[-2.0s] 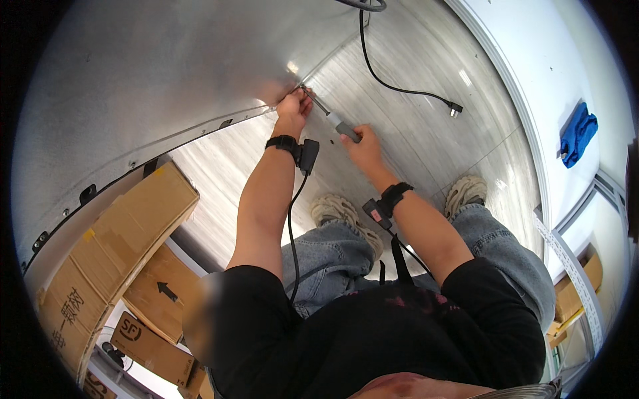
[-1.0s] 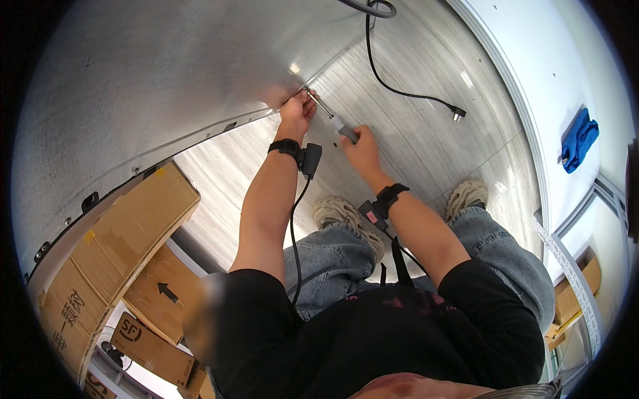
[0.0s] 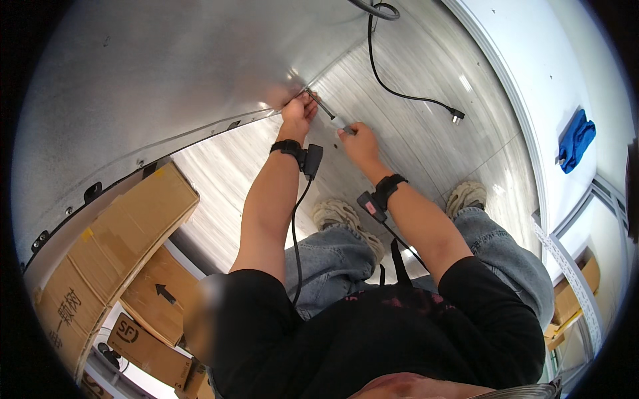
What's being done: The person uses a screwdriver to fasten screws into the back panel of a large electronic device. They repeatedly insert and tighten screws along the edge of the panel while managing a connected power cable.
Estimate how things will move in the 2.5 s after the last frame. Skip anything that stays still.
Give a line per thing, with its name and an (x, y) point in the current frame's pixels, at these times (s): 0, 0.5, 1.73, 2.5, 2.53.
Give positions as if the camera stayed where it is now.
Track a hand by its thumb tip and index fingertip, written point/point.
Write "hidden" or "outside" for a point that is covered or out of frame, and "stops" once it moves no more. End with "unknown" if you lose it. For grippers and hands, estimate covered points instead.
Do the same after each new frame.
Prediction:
right hand: (341, 130)/(351, 132) (344, 129)/(353, 127) (333, 122)/(338, 134) (346, 134)/(351, 129) (349, 133)/(353, 126)

